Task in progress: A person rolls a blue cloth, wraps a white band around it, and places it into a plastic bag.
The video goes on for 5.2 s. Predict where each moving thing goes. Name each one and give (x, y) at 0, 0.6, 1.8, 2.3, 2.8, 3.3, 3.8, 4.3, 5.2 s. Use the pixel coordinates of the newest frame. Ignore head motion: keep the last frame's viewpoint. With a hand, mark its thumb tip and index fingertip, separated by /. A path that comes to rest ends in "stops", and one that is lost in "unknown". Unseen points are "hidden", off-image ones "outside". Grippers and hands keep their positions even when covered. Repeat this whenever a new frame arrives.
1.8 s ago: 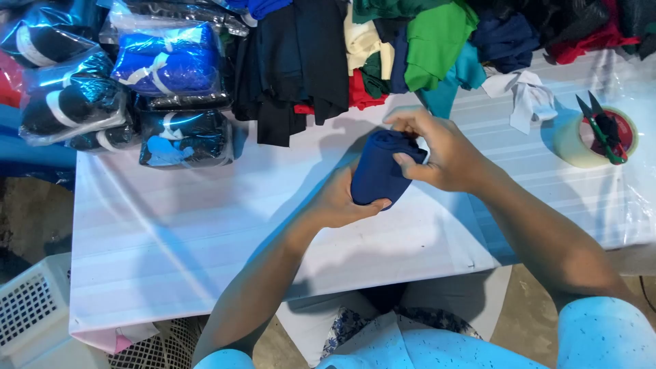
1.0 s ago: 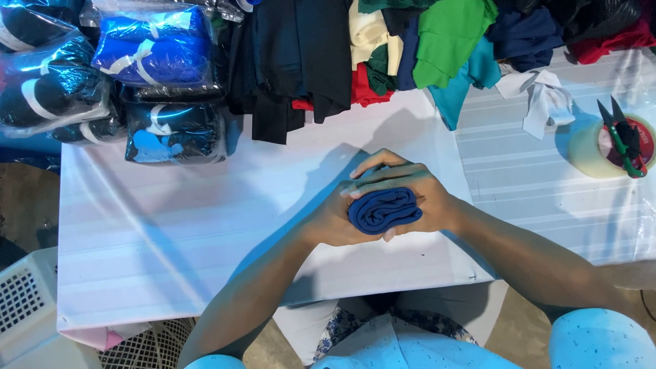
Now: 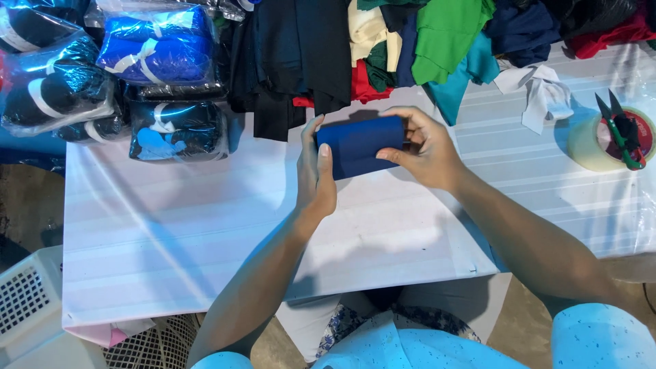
rolled navy blue cloth: (361, 147) (364, 153) (382, 149) (385, 213) (372, 209) (350, 178) (349, 176) (348, 175) (365, 137)
left hand: (327, 146)/(323, 116) (337, 144)/(345, 143) (323, 167)/(299, 122) (404, 239)/(402, 177) (400, 226)/(391, 182) (383, 201)/(354, 155) (372, 186)/(348, 142) (371, 176)/(348, 135) (339, 141)/(340, 127)
right hand: (380, 153)/(387, 113) (371, 140)/(381, 122) (412, 112)/(397, 134) (385, 145)/(373, 158) (376, 168)/(356, 181) (365, 203)/(358, 183) (359, 199)/(364, 196) (356, 198)/(362, 193) (390, 131)/(392, 112)

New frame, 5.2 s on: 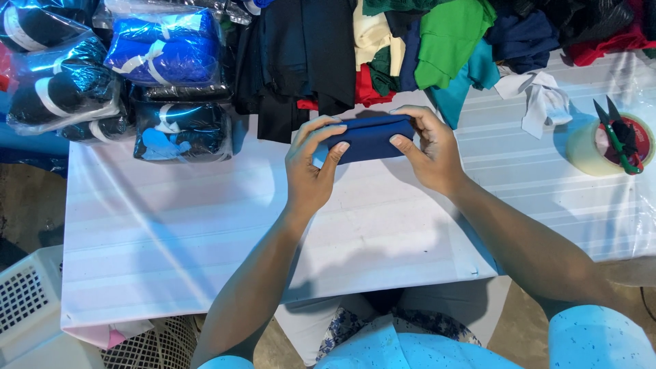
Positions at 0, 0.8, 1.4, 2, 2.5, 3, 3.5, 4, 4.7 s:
rolled navy blue cloth: (369, 139) (385, 187) (385, 189) (386, 199) (347, 151) (352, 164) (356, 154) (360, 151) (362, 154)
left hand: (344, 142)/(345, 128) (382, 196)/(380, 154) (395, 208)/(409, 174) (402, 221)/(412, 192) (363, 163)/(360, 131) (339, 157)/(348, 137) (329, 147)/(317, 114) (324, 141)/(327, 113) (356, 171)/(343, 124)
right hand: (394, 133)/(395, 115) (401, 170)/(382, 145) (401, 151)/(375, 144) (395, 150)/(374, 156) (404, 151)/(383, 143) (365, 183)/(361, 162) (368, 180)/(372, 146) (380, 151)/(382, 120) (378, 178)/(382, 131)

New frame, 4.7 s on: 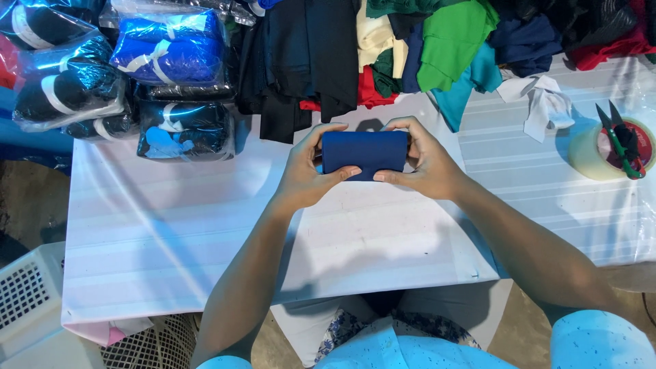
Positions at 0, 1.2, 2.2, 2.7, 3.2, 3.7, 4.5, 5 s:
rolled navy blue cloth: (364, 155) (374, 177) (384, 187) (388, 192) (393, 202) (401, 213) (352, 157) (355, 158)
white fabric band: (542, 103) (542, 103) (558, 109) (477, 126) (453, 143) (447, 146) (387, 151) (385, 159)
left hand: (358, 172)/(345, 125) (386, 200)/(388, 157) (388, 195)/(385, 160) (393, 202)/(394, 176) (399, 216)/(394, 210) (402, 234)/(402, 212) (367, 165)/(366, 153) (366, 151)/(352, 128)
right hand: (379, 179)/(384, 133) (378, 179)/(391, 131) (511, 101)/(504, 86) (429, 120)/(425, 108) (391, 156)/(393, 147) (370, 172)/(374, 165) (393, 148)/(390, 158) (389, 144)/(386, 150)

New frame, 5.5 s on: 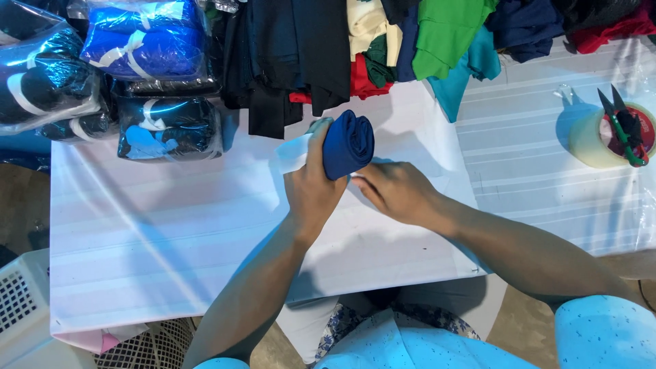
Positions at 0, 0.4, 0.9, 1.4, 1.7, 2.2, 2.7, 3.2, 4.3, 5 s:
rolled navy blue cloth: (347, 146) (362, 153) (366, 174) (379, 187) (377, 178) (376, 177) (380, 175) (373, 170) stops
white fabric band: (302, 152) (337, 158) (362, 185) (363, 178) (368, 178) (370, 172) (373, 165) (367, 163) (369, 156) (370, 155)
left hand: (344, 144)/(329, 114) (343, 152)/(348, 122) (348, 188)/(364, 143) (366, 185)/(376, 171) (359, 191)/(370, 169) (380, 183)/(378, 160) (370, 170)/(365, 167) (368, 168)/(367, 159) (359, 158)/(363, 159) (361, 159)/(365, 159)
right hand: (356, 179)/(352, 171) (350, 196)/(367, 199) (364, 186)/(385, 176) (363, 196)/(391, 189) (371, 177)/(392, 177) (371, 160)/(385, 170) (385, 147)/(386, 159) (377, 142)/(380, 150) (371, 161)/(366, 153) (370, 162)/(364, 149)

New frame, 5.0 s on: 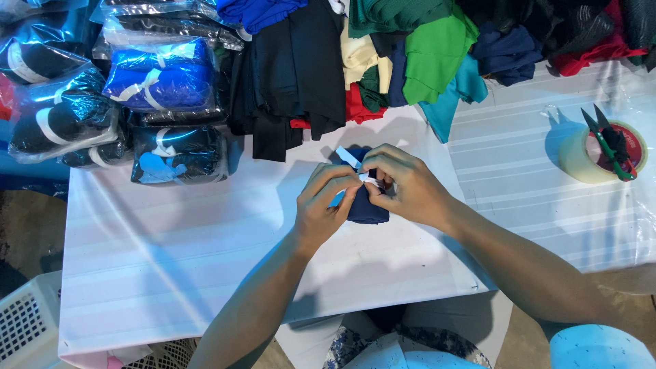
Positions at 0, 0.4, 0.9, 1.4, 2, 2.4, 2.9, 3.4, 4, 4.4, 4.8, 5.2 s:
rolled navy blue cloth: (364, 189) (363, 186) (360, 187) (366, 186) (364, 183) (363, 180) (363, 179) (375, 192) (372, 190) (375, 195) stops
white fabric band: (365, 176) (365, 176) (351, 177) (363, 175) (362, 176) (359, 175) (360, 174) (373, 186) (372, 183) (374, 179) (369, 182) (356, 192)
left hand: (357, 180)/(360, 180) (354, 175)/(358, 178) (354, 173)/(352, 174) (354, 175)/(354, 173) (351, 175)/(352, 170) (339, 173)/(344, 172) (334, 170)/(334, 176) (360, 182)/(358, 201) (365, 186)/(362, 177) (362, 185)/(375, 189) (375, 195)/(365, 173) (371, 190)/(361, 181)
right hand: (366, 183)/(359, 171) (371, 173)/(369, 165) (363, 180)/(358, 182) (373, 160)/(373, 160) (380, 160)/(378, 157) (383, 161)/(380, 154) (387, 162)/(381, 157) (388, 153)/(391, 153) (382, 155)/(382, 145) (373, 158)/(377, 159) (361, 175)/(372, 168) (363, 186)/(368, 174)

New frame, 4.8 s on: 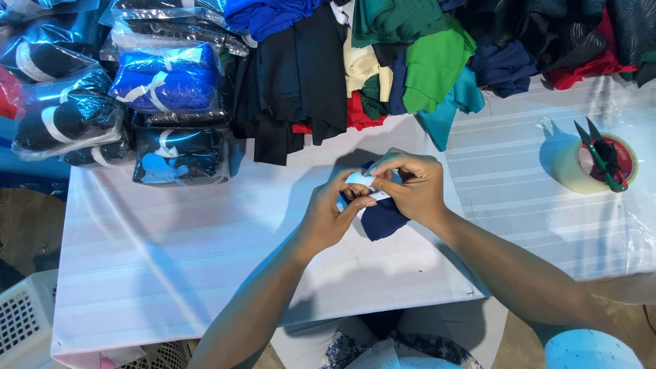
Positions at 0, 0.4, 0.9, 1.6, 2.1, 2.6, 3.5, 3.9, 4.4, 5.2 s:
rolled navy blue cloth: (377, 204) (373, 204) (370, 197) (371, 198) (371, 200) (370, 201) (366, 202) (367, 205) (354, 191) (349, 184)
white fabric band: (369, 187) (356, 195) (357, 191) (364, 194) (368, 198) (366, 199) (357, 192) (358, 195) (353, 190) (347, 182)
left hand: (374, 199)/(365, 178) (371, 194)/(361, 186) (362, 187)/(355, 191) (352, 193)/(366, 193) (359, 202)/(369, 203) (367, 202)/(364, 200) (359, 188)/(365, 181) (359, 196)/(354, 189) (334, 172)/(332, 178) (328, 167)/(325, 160)
right hand: (361, 180)/(372, 173) (363, 190)/(368, 179) (371, 173)/(364, 178) (372, 173)/(372, 175) (369, 177)/(368, 178) (366, 181)/(364, 183) (361, 188)/(362, 191) (365, 187)/(364, 190) (371, 199)/(376, 201) (364, 204)/(376, 194)

